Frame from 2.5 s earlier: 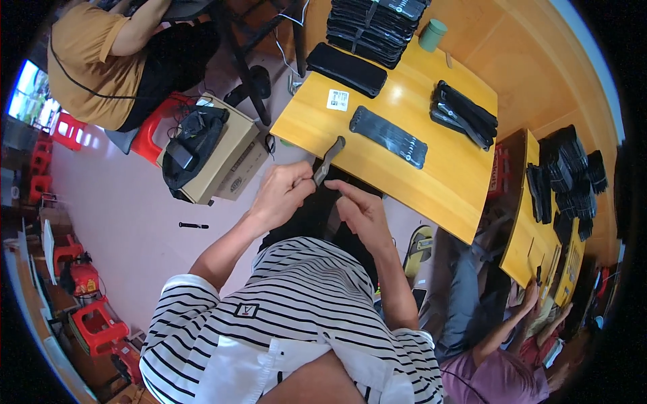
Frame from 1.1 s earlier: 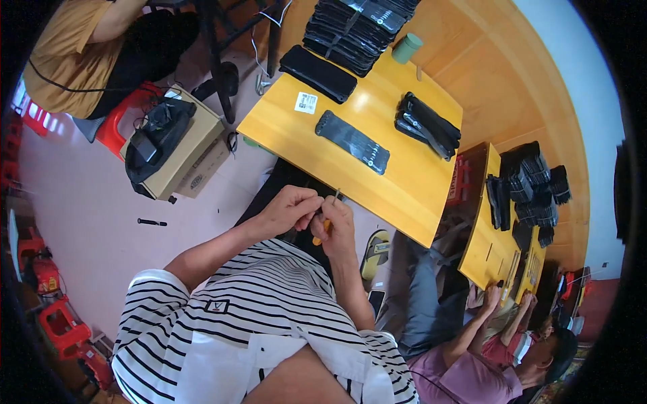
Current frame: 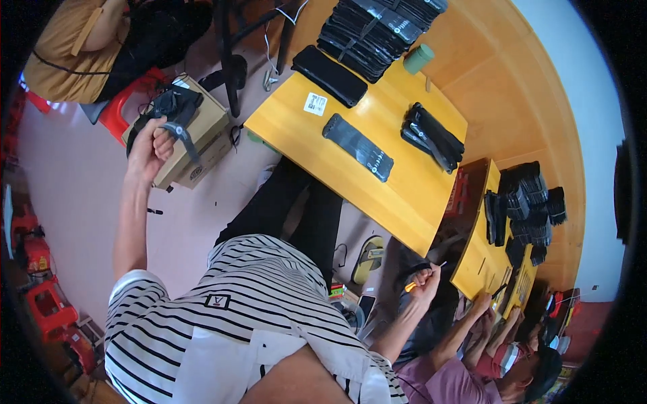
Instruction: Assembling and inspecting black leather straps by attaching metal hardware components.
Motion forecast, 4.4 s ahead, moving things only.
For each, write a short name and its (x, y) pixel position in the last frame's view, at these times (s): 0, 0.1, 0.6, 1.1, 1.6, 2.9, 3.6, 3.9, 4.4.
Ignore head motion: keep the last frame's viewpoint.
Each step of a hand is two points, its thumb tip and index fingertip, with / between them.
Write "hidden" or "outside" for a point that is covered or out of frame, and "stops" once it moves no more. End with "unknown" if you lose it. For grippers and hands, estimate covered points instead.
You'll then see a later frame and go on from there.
black strap with white logo: (185, 138) (186, 130) (254, 80) (275, 104) (281, 112) stops
black strap with white logo: (410, 271) (411, 270) (376, 254) (371, 252) (376, 241) (335, 196) (349, 162) stops
yellow-handled screwdriver: (421, 279) (419, 279) (406, 269) (402, 268) (402, 254) (378, 235) (391, 194) stops
left hand: (166, 117)/(161, 135) (166, 111)/(162, 131) (218, 84)/(227, 88) (257, 125)/(265, 127) (262, 146)/(269, 167) (307, 170)/(309, 167) (321, 137)/(317, 134) stops
right hand: (433, 261)/(430, 269) (431, 261)/(428, 270) (416, 250)/(413, 260) (411, 248)/(407, 259) (398, 251)/(398, 257) (370, 222)/(367, 224) (382, 186)/(380, 192) stops

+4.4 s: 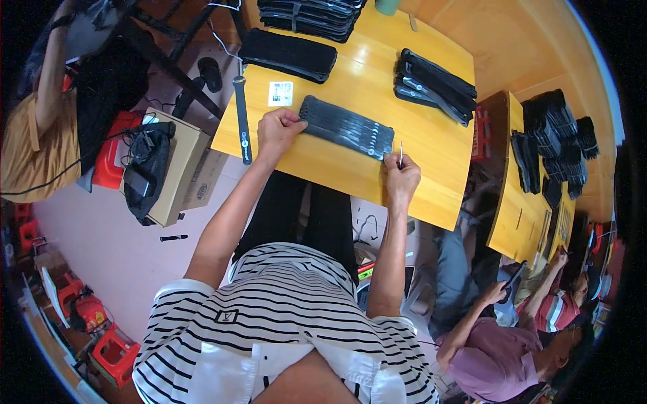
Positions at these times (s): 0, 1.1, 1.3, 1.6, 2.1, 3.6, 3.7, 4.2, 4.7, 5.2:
black strap with white logo: (243, 120) (243, 120) (243, 120) (243, 120) (243, 120) (243, 120) (241, 119) (267, 151) (294, 186) (338, 149)
yellow-handled screwdriver: (400, 162) (397, 159) (399, 157) (409, 160) (387, 150) (420, 158) (419, 163) (412, 165) (404, 167) (395, 169)
left hand: (304, 125)/(296, 122) (302, 124)/(295, 123) (301, 123)/(292, 120) (295, 115)/(291, 115) (349, 127)/(343, 96) (249, 102)/(225, 91) (241, 89)/(227, 88) (254, 115)/(253, 110) (269, 155)/(270, 144) (304, 126)/(302, 126)
right hand: (388, 155)/(389, 163) (387, 154)/(390, 162) (387, 153)/(392, 160) (399, 155)/(395, 157) (371, 103)/(378, 103) (414, 154)/(419, 152) (417, 166)/(420, 165) (336, 165)/(341, 155) (335, 214)/(335, 210) (381, 164)/(380, 166)

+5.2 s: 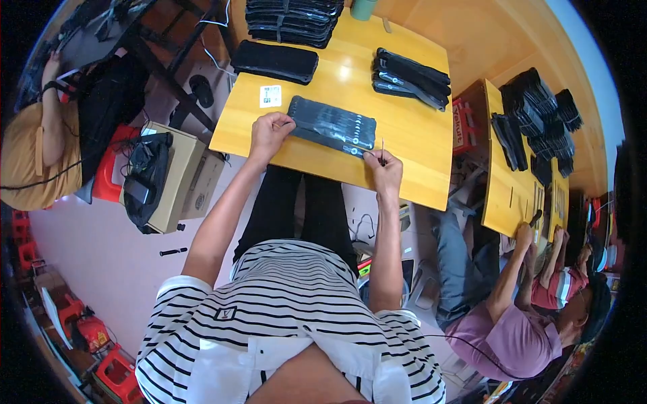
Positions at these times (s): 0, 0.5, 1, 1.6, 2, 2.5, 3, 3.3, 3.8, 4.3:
yellow-handled screwdriver: (381, 158) (381, 151) (379, 149) (378, 147) (378, 146) (376, 147) (377, 145) (382, 122) (356, 106) (401, 136)
left hand: (294, 125)/(292, 126) (295, 125)/(289, 123) (295, 124)/(289, 123) (293, 122)/(285, 122) (290, 125)/(281, 128) (288, 121)/(279, 126) (283, 116)/(281, 120) (301, 108)/(294, 92) (325, 120)/(316, 94) (298, 106)/(285, 112)
right hand: (367, 154)/(367, 157) (370, 148)/(373, 153) (369, 147)/(374, 152) (369, 147)/(374, 153) (370, 147)/(374, 152) (368, 148)/(374, 153) (371, 146)/(377, 149) (378, 125)/(382, 126) (362, 114)/(362, 111) (403, 139)/(405, 137)

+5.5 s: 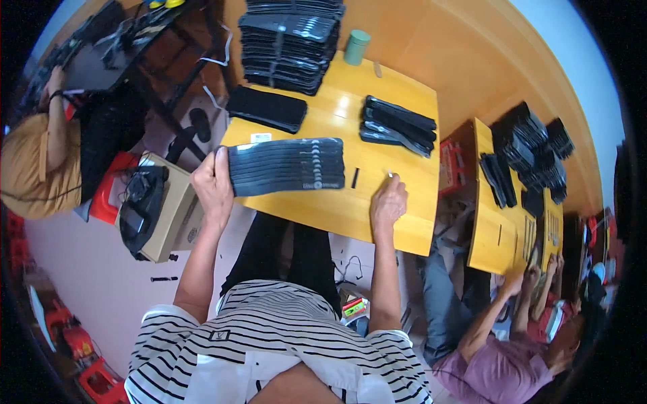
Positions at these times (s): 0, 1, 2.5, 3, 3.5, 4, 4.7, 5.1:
row of overlapping black straps: (286, 167) (290, 195) (272, 111) (274, 110) (259, 108) stops
yellow-handled screwdriver: (390, 176) (399, 186) (399, 186) (399, 186) (394, 179) (402, 180) (421, 165) (431, 157)
left hand: (224, 150)/(226, 168) (241, 168)/(258, 176) (245, 89)/(236, 88) (238, 85)/(233, 86) (307, 86)/(306, 87) (389, 132)/(399, 104) (401, 137)/(397, 111) (408, 134)/(394, 110)
right hand: (388, 183)/(394, 179) (346, 176)/(328, 181) (310, 101)/(313, 108) (318, 102)/(319, 106) (403, 185)/(408, 179) (401, 187)/(405, 183) (424, 139)/(425, 146) (422, 142)/(426, 151)

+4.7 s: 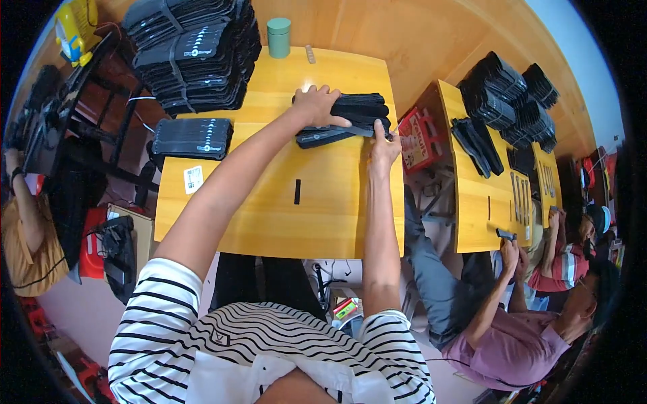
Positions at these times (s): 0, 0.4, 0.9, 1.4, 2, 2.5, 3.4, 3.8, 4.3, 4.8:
yellow-handled screwdriver: (373, 156) (384, 143) (375, 154) (369, 164) (362, 174) (350, 164) (321, 211) (368, 212) (381, 199) (373, 245)
bundle of black straps: (354, 129) (350, 131) (345, 133) (345, 139) (337, 143) (347, 139) (324, 181) (351, 207) (363, 205) (368, 226)
left hand: (346, 126)/(337, 96) (353, 122)/(332, 96) (351, 122)/(330, 97) (350, 130)/(331, 98) (334, 124)/(331, 101) (348, 128)/(332, 101) (335, 123)/(330, 97) (326, 137)/(336, 98) (360, 151)/(379, 110) (358, 149)/(371, 104)
right hand: (375, 121)/(380, 127) (372, 126)/(380, 134) (369, 134)/(377, 138) (362, 143)/(373, 148) (347, 154)/(356, 160) (360, 139)/(364, 134) (342, 166)/(334, 170) (357, 192)/(355, 196) (365, 187)/(364, 193) (371, 216)/(361, 220)

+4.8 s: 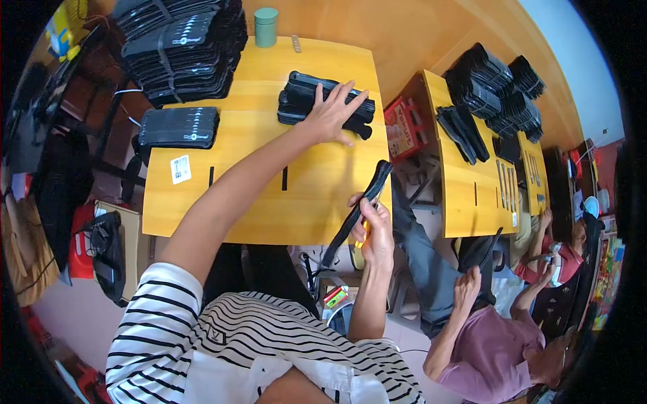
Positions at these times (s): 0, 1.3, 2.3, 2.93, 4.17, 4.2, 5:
yellow-handled screwdriver: (364, 228) (225, 254) (206, 247) (212, 241) (216, 250) (217, 250) (227, 248)
bundle of black straps: (359, 210) (159, 222) (141, 221) (186, 273) (184, 214) (184, 215) (194, 219)
left hand: (347, 136)/(360, 92) (177, 238)/(180, 221) (174, 234)/(165, 220) (199, 249)/(188, 239) (193, 227)/(203, 220) (194, 228)/(204, 220) (214, 248)/(220, 232)
right hand: (361, 200)/(352, 204) (233, 264)/(217, 242) (216, 259)/(199, 237) (216, 250)/(204, 227) (231, 258)/(210, 241) (231, 257)/(211, 239) (237, 253)/(223, 236)

